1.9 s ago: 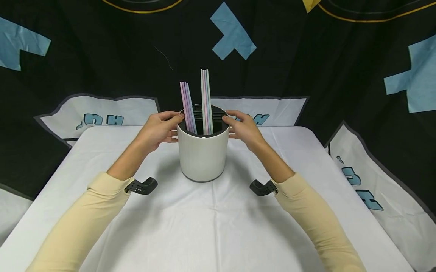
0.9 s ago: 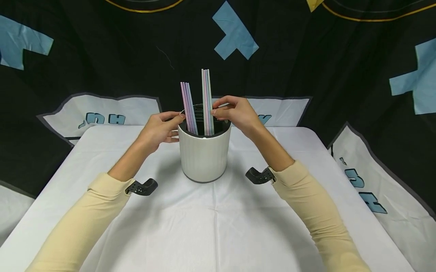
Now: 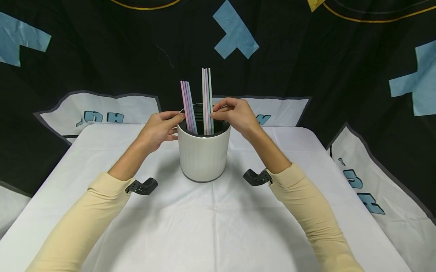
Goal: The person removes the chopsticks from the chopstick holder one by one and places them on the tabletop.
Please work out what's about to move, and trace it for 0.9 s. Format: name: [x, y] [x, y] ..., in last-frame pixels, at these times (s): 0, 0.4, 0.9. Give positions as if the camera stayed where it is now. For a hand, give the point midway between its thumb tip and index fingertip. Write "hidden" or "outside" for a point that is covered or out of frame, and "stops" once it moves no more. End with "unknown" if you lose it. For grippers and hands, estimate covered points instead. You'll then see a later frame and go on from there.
pale green chopstick: [211, 101] [219, 91] [242, 59]
right hand: [214, 112] [220, 98] [243, 61]

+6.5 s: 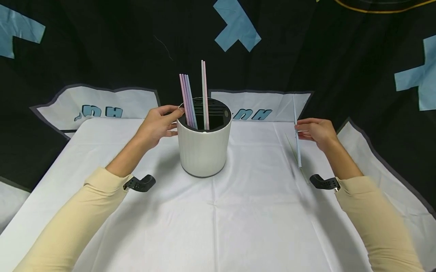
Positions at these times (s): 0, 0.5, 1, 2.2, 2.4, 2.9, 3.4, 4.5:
light blue chopstick: [297, 131] [290, 154] [290, 159] stops
pink chopstick: [206, 95] [206, 95] [206, 95] [206, 95] [206, 95] [206, 95] [207, 95] [266, 77]
right hand: [300, 124] [289, 143] [290, 150] [277, 123] [261, 111] [218, 101] [209, 106] [267, 70]

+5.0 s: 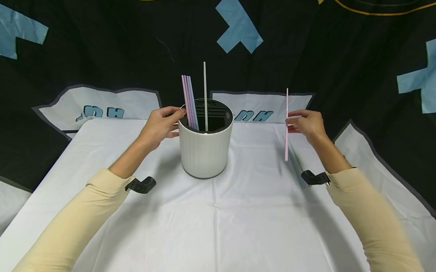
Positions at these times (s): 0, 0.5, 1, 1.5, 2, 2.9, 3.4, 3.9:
pink chopstick: hidden [288, 152] [288, 160] [281, 143] stops
pale green chopstick: [206, 97] [206, 97] [206, 97] [206, 97] [206, 97] [206, 97] [206, 96] [244, 69]

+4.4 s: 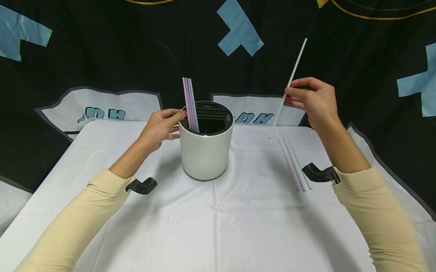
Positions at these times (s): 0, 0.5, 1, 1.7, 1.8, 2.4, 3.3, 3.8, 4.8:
pale green chopstick: hidden [286, 137] [284, 161] [282, 165] stops
light blue chopstick: [194, 105] [194, 105] [194, 105] [194, 105] [194, 105] [194, 105] [194, 105] [195, 105] [257, 75]

